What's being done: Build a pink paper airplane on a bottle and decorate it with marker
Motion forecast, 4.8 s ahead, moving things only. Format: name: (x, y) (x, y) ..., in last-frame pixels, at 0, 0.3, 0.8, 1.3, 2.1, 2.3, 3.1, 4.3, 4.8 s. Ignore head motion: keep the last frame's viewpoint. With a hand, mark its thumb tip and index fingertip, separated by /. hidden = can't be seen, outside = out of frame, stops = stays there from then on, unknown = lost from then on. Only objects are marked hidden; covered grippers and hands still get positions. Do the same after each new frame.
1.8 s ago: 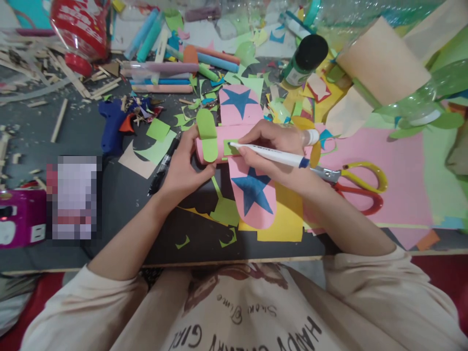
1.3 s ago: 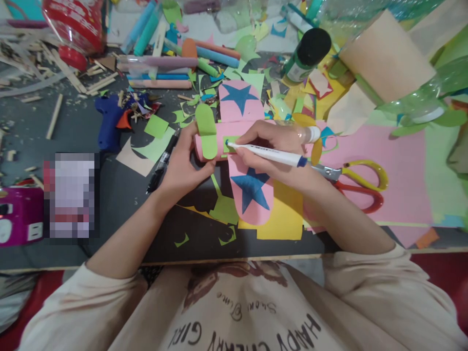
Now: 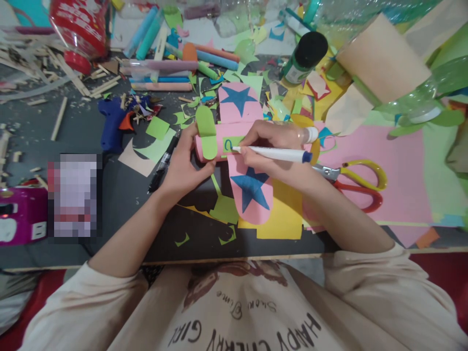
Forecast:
white marker with blue end: (273, 153) (270, 154) (270, 150) (275, 150) (272, 152) (274, 147) (273, 148) (279, 145) (281, 144)
right hand: (236, 151)/(250, 159) (234, 152)/(246, 162) (234, 147)/(240, 154) (236, 148)/(246, 159) (234, 151)/(250, 162) (236, 146)/(244, 153) (234, 147)/(246, 154) (243, 143)/(250, 150) unknown

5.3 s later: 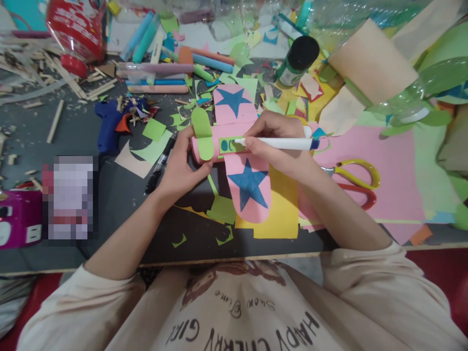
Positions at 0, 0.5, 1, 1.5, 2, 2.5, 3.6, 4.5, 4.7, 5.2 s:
white marker with blue end: (278, 143) (277, 147) (280, 142) (274, 146) (277, 141) (277, 145) (276, 144) (295, 141) (287, 143) (283, 144)
right hand: (240, 141)/(249, 147) (241, 145)/(253, 154) (240, 142)/(248, 152) (233, 145)/(247, 157) (242, 140)/(250, 148) (233, 150)/(251, 156) (237, 145)/(250, 152) (253, 140)/(260, 139) (248, 146)/(254, 148) (243, 145)/(250, 147)

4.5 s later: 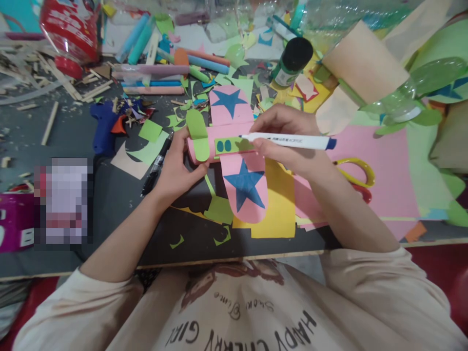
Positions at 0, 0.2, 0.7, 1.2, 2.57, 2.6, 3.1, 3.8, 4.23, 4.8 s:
white marker with blue end: (289, 140) (282, 143) (278, 144) (277, 147) (283, 145) (283, 145) (281, 144) (277, 146) (283, 144) (280, 142)
right hand: (248, 140)/(255, 139) (243, 146)/(249, 149) (239, 145)/(245, 147) (238, 151)/(246, 153) (248, 150)/(258, 152) (248, 150)/(258, 153) (242, 149)/(251, 152) (240, 147)/(244, 152) (244, 147)/(249, 153) (244, 143)/(248, 149)

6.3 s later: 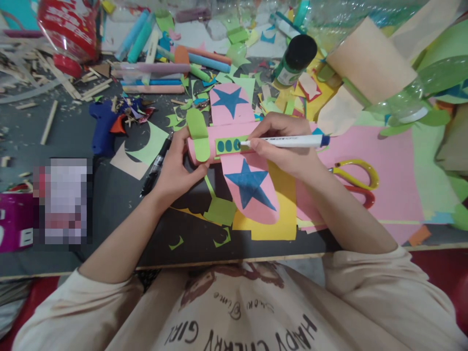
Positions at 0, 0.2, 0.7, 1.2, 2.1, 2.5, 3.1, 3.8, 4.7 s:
white marker with blue end: (286, 141) (282, 143) (286, 143) (306, 126) (282, 149) (282, 150) (287, 143) (285, 154) (283, 164)
right hand: (243, 144)/(250, 149) (241, 145)/(249, 148) (246, 147)/(254, 152) (254, 134)/(261, 137) (244, 147)/(251, 153) (243, 153)/(253, 158) (244, 145)/(253, 149) (253, 154)/(262, 161) (242, 161)/(237, 149)

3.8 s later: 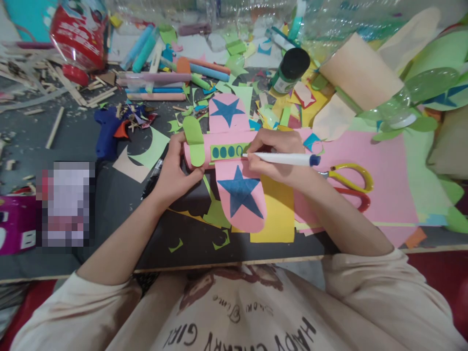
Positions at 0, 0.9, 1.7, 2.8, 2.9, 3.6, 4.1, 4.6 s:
white marker with blue end: (282, 158) (279, 168) (260, 170) (288, 153) (288, 152) (280, 158) (287, 153) (283, 156)
left hand: (206, 167)/(196, 136) (217, 171)/(193, 134) (218, 176)/(197, 133) (216, 171)/(195, 145) stops
right hand: (251, 158)/(260, 164) (240, 165)/(236, 153) (230, 171)/(241, 148) (250, 149)/(254, 153) (248, 151)/(255, 156) (246, 152)/(250, 161) stops

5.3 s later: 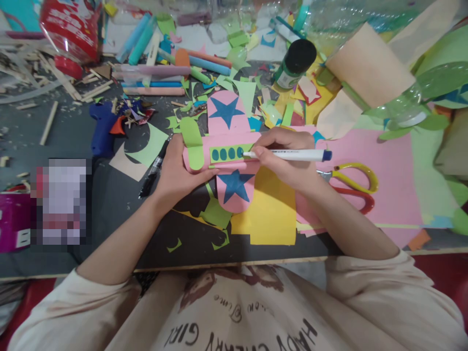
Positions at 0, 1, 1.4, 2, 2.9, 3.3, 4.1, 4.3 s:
white marker with blue end: (287, 155) (306, 141) (294, 152) (284, 157) (293, 148) (287, 153) (287, 157) (289, 152)
right hand: (251, 150)/(258, 162) (266, 130)/(270, 147) (256, 148)/(261, 143) (248, 150)/(256, 158) (256, 145)/(260, 152) (251, 147)/(258, 154) (250, 153)/(257, 162) (255, 146)/(257, 155)

